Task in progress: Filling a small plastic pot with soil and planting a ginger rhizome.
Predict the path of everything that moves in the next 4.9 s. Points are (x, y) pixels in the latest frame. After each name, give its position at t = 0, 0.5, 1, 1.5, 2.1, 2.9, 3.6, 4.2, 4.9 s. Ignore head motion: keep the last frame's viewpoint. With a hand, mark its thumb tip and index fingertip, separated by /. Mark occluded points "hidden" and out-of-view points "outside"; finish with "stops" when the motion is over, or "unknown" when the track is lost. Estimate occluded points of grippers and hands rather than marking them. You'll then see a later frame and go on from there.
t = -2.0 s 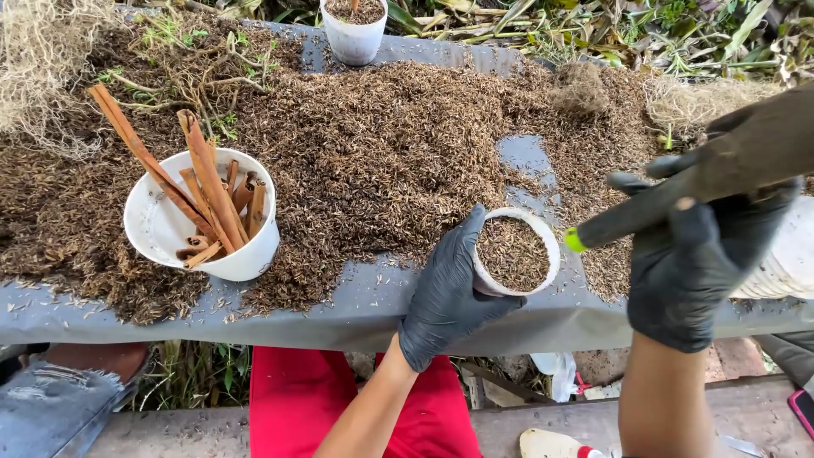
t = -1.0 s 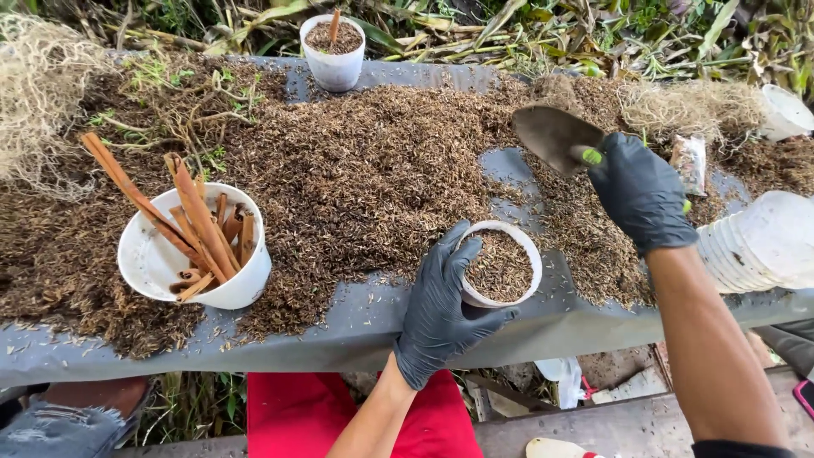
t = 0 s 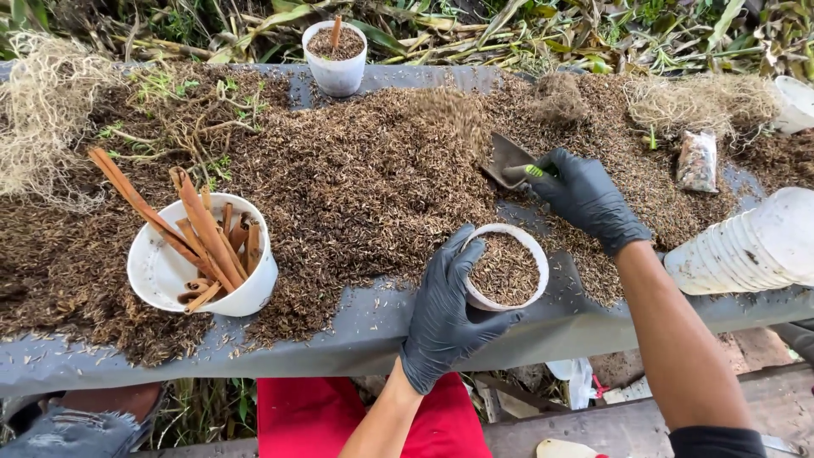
garden trowel with green-tipped handle: (524, 170) (558, 191) (586, 214) (583, 240) (592, 240) (569, 187) (541, 194) (576, 200) (584, 225)
small white plastic pot of soil: (504, 268) (504, 270) (496, 269) (485, 265) stops
left hand: (522, 311)/(483, 241) (518, 314)/(478, 238) (519, 311)/(452, 230) (510, 291)/(436, 229) (506, 295)/(441, 229) (487, 301)/(443, 231) (497, 308)/(442, 230) (497, 308)/(445, 231) (511, 324)/(443, 230)
right hand: (529, 184)/(541, 173) (571, 208)/(575, 192) (605, 244)/(611, 212) (610, 266)/(618, 232) (619, 258)/(632, 240) (573, 196)/(593, 189) (545, 208)/(561, 200) (590, 222)/(599, 206) (600, 254)/(604, 227)

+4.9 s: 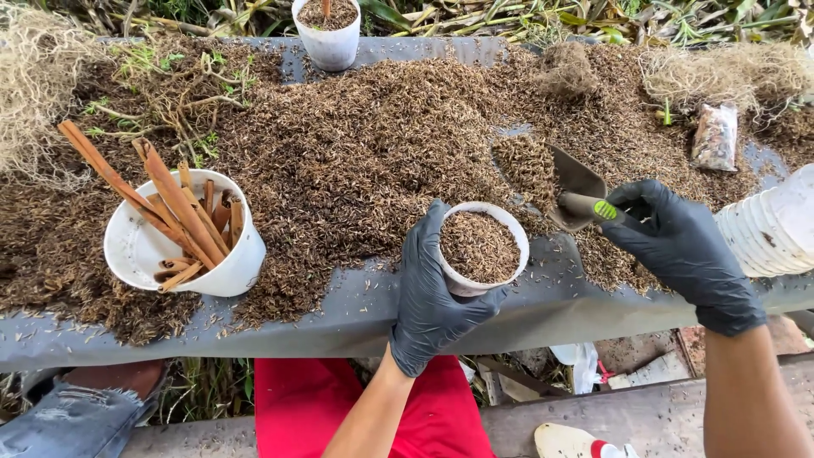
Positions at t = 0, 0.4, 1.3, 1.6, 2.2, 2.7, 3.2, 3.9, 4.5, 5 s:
garden trowel with green-tipped handle: (588, 205) (588, 225) (628, 197) (617, 194) (637, 180) (628, 191) (637, 248) (640, 233) (650, 145) (648, 130)
small white plastic pot of soil: (482, 248) (484, 252) (529, 213) (530, 213) (530, 218) (515, 218) (513, 209) (511, 214) (515, 247) (510, 227)
left hand: (503, 306)/(434, 208) (500, 288)/(438, 210) (555, 226)/(480, 147) (558, 227)/(477, 148) (544, 252)/(481, 165) (535, 246)/(472, 173) (550, 233)/(470, 174) (534, 242)/(464, 177) (529, 297)/(467, 212) (529, 273)/(461, 186)
right hand: (604, 235)/(609, 207) (611, 256)/(622, 231) (655, 216)/(679, 209) (639, 214)/(658, 200) (651, 211)/(684, 194) (636, 228)/(668, 202) (678, 266)/(650, 256) (663, 251)/(659, 223) (631, 186)/(644, 163) (624, 161)/(644, 140)

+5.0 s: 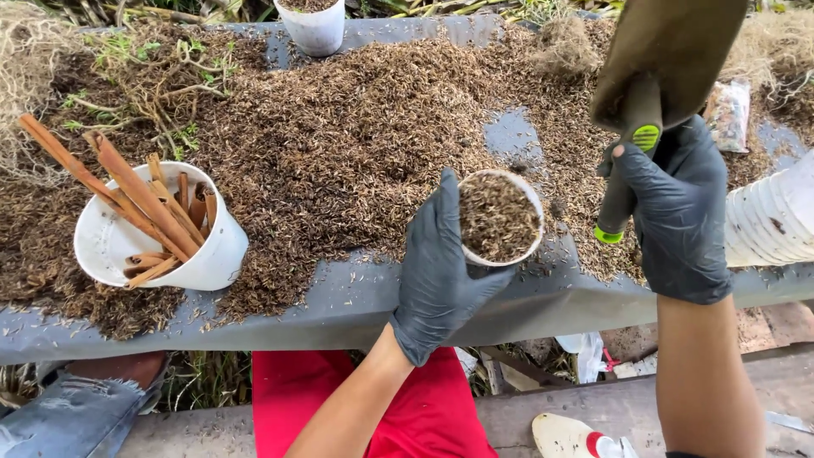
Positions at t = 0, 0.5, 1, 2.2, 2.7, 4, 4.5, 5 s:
garden trowel with green-tipped handle: (646, 112) (742, 82) (693, 83) (610, 86) (624, 99) (603, 83) (650, 93) (688, 103)
small white plastic pot of soil: (497, 219) (531, 211) (525, 211) stops
left hand: (519, 266)/(443, 176) (543, 253)/(486, 156) (540, 255)/(472, 168) (535, 258)/(472, 175) (538, 256)/(469, 177) stops
right hand: (621, 146)/(643, 122) (697, 90)/(707, 82) (648, 99)/(649, 92) (560, 103)/(581, 77) (565, 131)/(578, 118) (556, 106)/(567, 93) (601, 112)/(610, 110) (633, 122)/(644, 116)

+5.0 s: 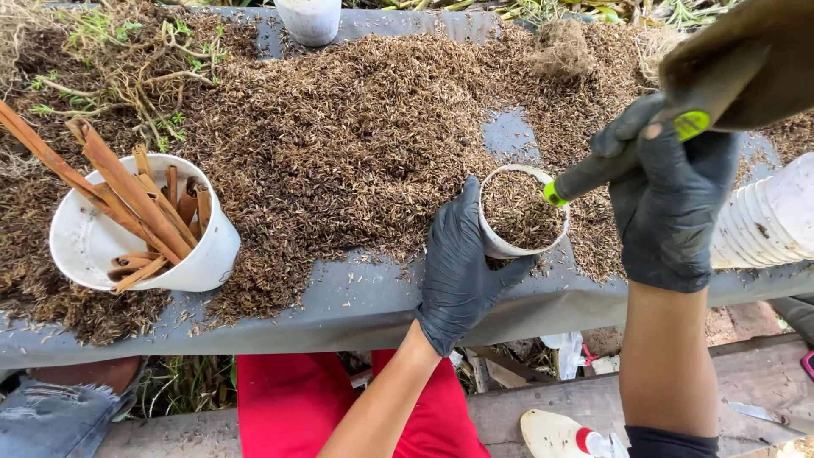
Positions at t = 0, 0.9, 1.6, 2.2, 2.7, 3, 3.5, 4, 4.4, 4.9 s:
garden trowel with green-tipped handle: (702, 111) (639, 130) (609, 108) (607, 97) (602, 99) (623, 96) (616, 96) (596, 94) (608, 102) (578, 125)
right hand: (648, 127)/(656, 121) (590, 148)/(606, 135) (559, 123)/(581, 104) (552, 109)/(580, 87) (543, 114)/(577, 86) (575, 108)/(585, 103) (571, 114)/(583, 107) (550, 110)/(560, 99) (553, 111)/(580, 85) (541, 131)/(567, 106)

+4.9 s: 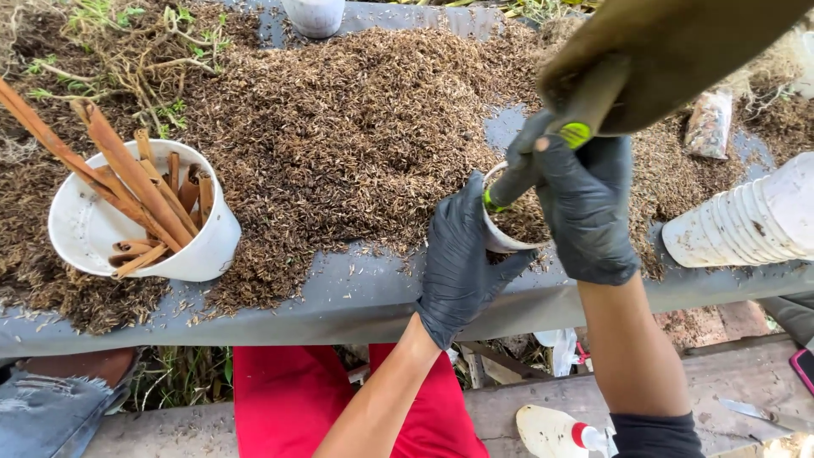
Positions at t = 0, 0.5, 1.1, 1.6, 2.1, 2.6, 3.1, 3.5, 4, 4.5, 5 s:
garden trowel with green-tipped handle: (586, 117) (604, 123) (619, 138) (621, 147) (621, 119) (627, 107) (624, 98) (658, 109) (647, 121) (660, 131) (655, 125)
right hand: (549, 123)/(575, 98) (552, 143)/(567, 130) (563, 157)/(580, 140) (571, 170)/(613, 98) (570, 134)/(579, 132) (575, 124)/(584, 118) (577, 110)/(596, 99) (610, 124)/(640, 74) (598, 137)/(596, 140) (610, 149)/(616, 139) (606, 146)/(635, 85)

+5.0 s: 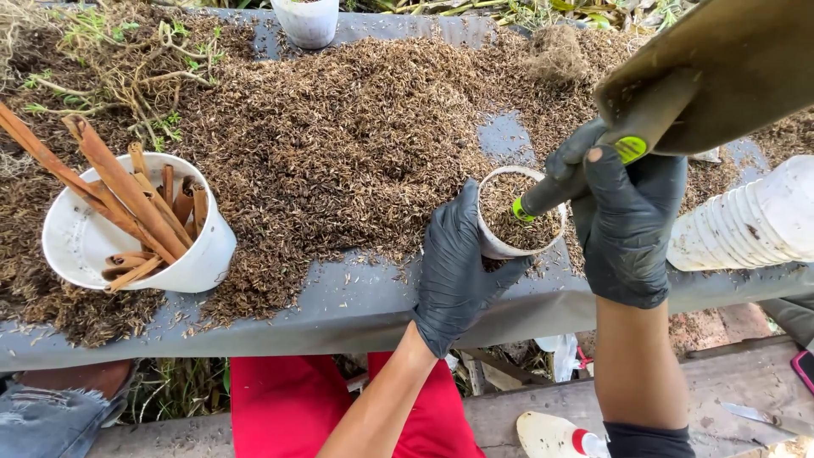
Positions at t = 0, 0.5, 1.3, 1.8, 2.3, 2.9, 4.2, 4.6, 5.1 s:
garden trowel with green-tipped handle: (641, 132) (633, 134) (638, 139) (674, 164) (651, 168) (706, 174) (630, 162) (576, 136) (645, 98)
right hand: (593, 154)/(621, 92) (544, 156)/(577, 126) (581, 158)/(625, 78) (620, 188)/(636, 123) (588, 188)/(600, 156) (646, 193)/(638, 187) (573, 187)/(585, 164) (529, 161)/(540, 148) (600, 114)/(602, 112)

